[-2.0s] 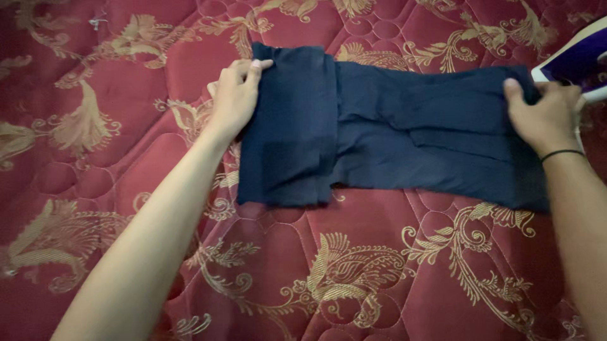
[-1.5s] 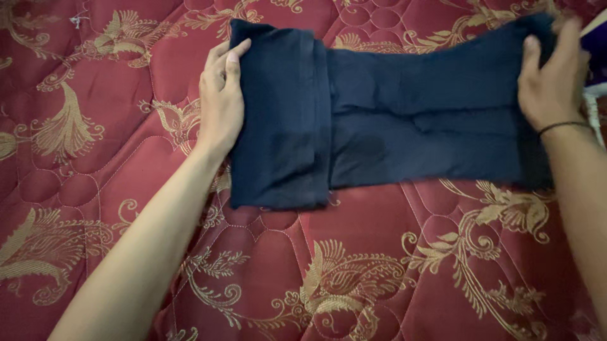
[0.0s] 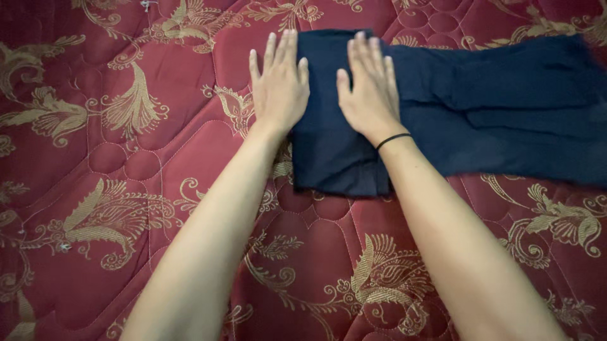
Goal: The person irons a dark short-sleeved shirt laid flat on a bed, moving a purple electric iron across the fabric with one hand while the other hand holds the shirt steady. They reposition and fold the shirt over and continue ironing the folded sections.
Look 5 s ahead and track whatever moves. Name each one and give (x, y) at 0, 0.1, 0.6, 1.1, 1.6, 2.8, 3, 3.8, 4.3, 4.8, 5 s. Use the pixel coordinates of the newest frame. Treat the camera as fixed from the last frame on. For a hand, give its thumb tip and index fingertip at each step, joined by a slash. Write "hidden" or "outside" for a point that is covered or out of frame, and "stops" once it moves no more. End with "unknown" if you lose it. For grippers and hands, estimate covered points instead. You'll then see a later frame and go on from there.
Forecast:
purple and white electric iron: outside outside outside outside outside (363, 105) (361, 110) (361, 105) (360, 109) (355, 83) (364, 90)
left hand: (303, 62)/(293, 30) (305, 60)/(290, 25) (348, 138)/(354, 135) (323, 106)/(316, 68) (324, 106)/(322, 67) (300, 104)/(295, 66) (305, 106)/(302, 69) (302, 85)/(296, 51) (297, 27)/(294, 16) (301, 33)/(298, 9) (308, 75)/(307, 32)
right hand: (339, 71)/(354, 35) (349, 66)/(373, 29) (366, 68)/(378, 31) (369, 109)/(383, 67) outside (345, 64)/(349, 46) (329, 69)/(328, 62) (326, 63)/(330, 55) (328, 72)/(334, 62) (327, 35)/(339, 22) (326, 46)/(333, 38)

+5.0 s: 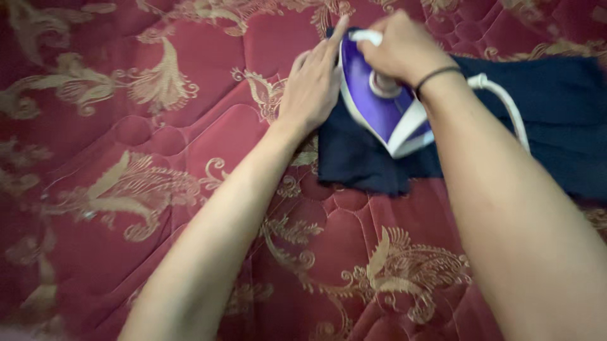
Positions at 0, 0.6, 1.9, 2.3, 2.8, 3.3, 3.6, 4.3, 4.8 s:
purple and white electric iron: (383, 92) (396, 80) (383, 121) (390, 91) (391, 145) (395, 103) (399, 156) (397, 95) (399, 144)
left hand: (338, 72)/(344, 29) (330, 87)/(332, 48) (326, 77)/(328, 46) (328, 86)/(325, 57) (331, 167)/(323, 129) (339, 180)/(338, 157) (376, 194)/(372, 183) (354, 195)/(385, 163) (344, 90)/(345, 53)
right hand: (359, 45)/(366, 38) (389, 27)/(406, 23) (364, 90)/(384, 77) (366, 50)/(389, 46) (362, 132)/(387, 115) (365, 70)/(387, 67) (364, 142)/(377, 135) (383, 45)/(400, 34) (375, 101)/(375, 89)

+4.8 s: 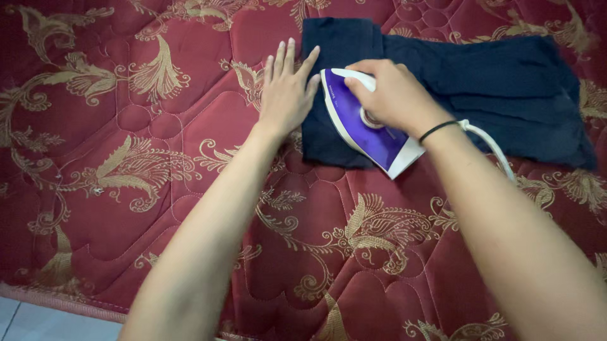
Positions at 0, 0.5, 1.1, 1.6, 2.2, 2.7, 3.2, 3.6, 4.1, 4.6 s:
purple and white electric iron: (370, 119) (374, 75) (367, 88) (361, 118) (345, 72) (372, 103) (370, 127) (367, 151) (360, 86) (359, 133)
left hand: (320, 74)/(318, 40) (312, 83)/(307, 44) (311, 80)/(309, 44) (307, 76)/(305, 43) (308, 78)/(302, 42) (309, 77)/(302, 41) (304, 76)/(304, 44) (301, 73)/(305, 43) (300, 76)/(305, 44) (302, 65)/(303, 41)
right hand: (342, 79)/(344, 69) (362, 22)/(378, 20) (353, 43)/(372, 40) (337, 84)/(350, 82) (325, 30)/(345, 29) (348, 65)/(362, 68) unknown

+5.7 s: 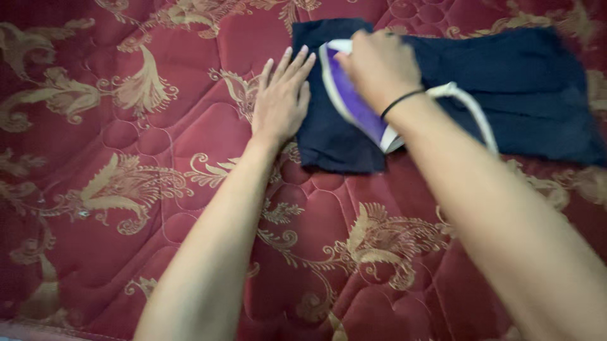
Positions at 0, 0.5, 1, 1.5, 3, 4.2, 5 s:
dark navy shirt: (444, 99) (444, 99) (444, 99) (444, 99) (426, 97) (511, 91) (506, 100)
purple and white electric iron: (358, 93) (430, 75) (530, 70) outside outside stops
left hand: (307, 85)/(311, 51) (308, 85)/(312, 51) (308, 83)/(317, 52) (306, 83)/(314, 52) (287, 89)/(269, 57) (394, 54)/(375, 30) (375, 119)/(364, 81)
right hand: (340, 58)/(363, 51) (410, 29)/(436, 18) unknown

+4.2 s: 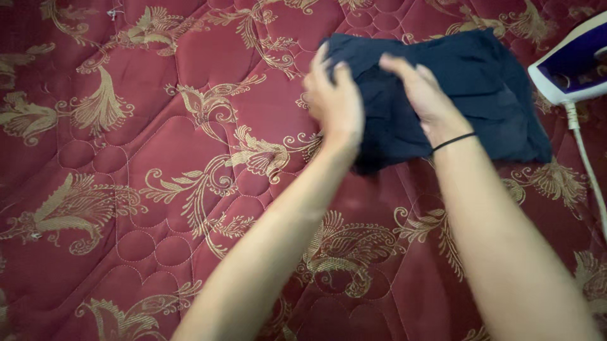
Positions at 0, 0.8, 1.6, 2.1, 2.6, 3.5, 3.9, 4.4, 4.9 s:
dark navy shirt: (441, 95) (423, 99) (422, 95) (426, 99) (415, 98) (404, 98) (401, 99) (398, 100) (400, 105)
left hand: (344, 63)/(326, 41) (332, 127)/(318, 91) (310, 60)/(305, 48) (313, 41)/(312, 38) (313, 17)/(313, 15) (350, 155)/(344, 114) (361, 157)/(379, 129) (380, 163)/(386, 154) (314, 28)/(304, 22)
right hand: (389, 62)/(377, 58) (341, 156)/(343, 137) (315, 169)/(322, 147) (332, 166)/(334, 161) (334, 175)/(340, 169) (424, 159)/(436, 136) (464, 169)/(460, 153) (372, 45)/(368, 42) (395, 50)/(399, 38)

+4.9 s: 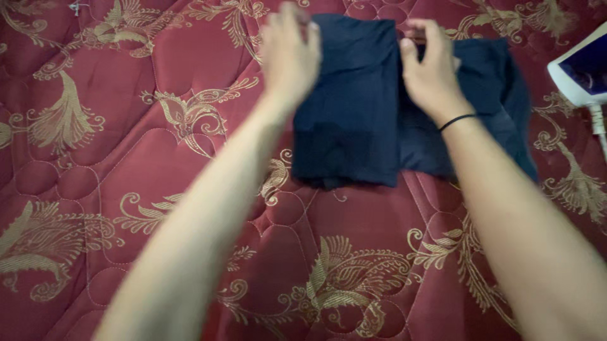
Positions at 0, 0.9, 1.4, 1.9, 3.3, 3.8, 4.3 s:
purple and white electric iron: (583, 66) (583, 66) (583, 66) (583, 66) (583, 66) outside (467, 50)
left hand: (313, 22)/(300, 15) (320, 26)/outside (344, 67)/(341, 42) (339, 109)/(334, 69) (329, 118)/(331, 73) (327, 118)/(330, 74) (307, 102)/(302, 60)
right hand: (404, 47)/(408, 32) (392, 30)/(398, 19) (356, 59)/(354, 23) (346, 90)/(363, 51) (593, 40)/outside outside (478, 3)/outside

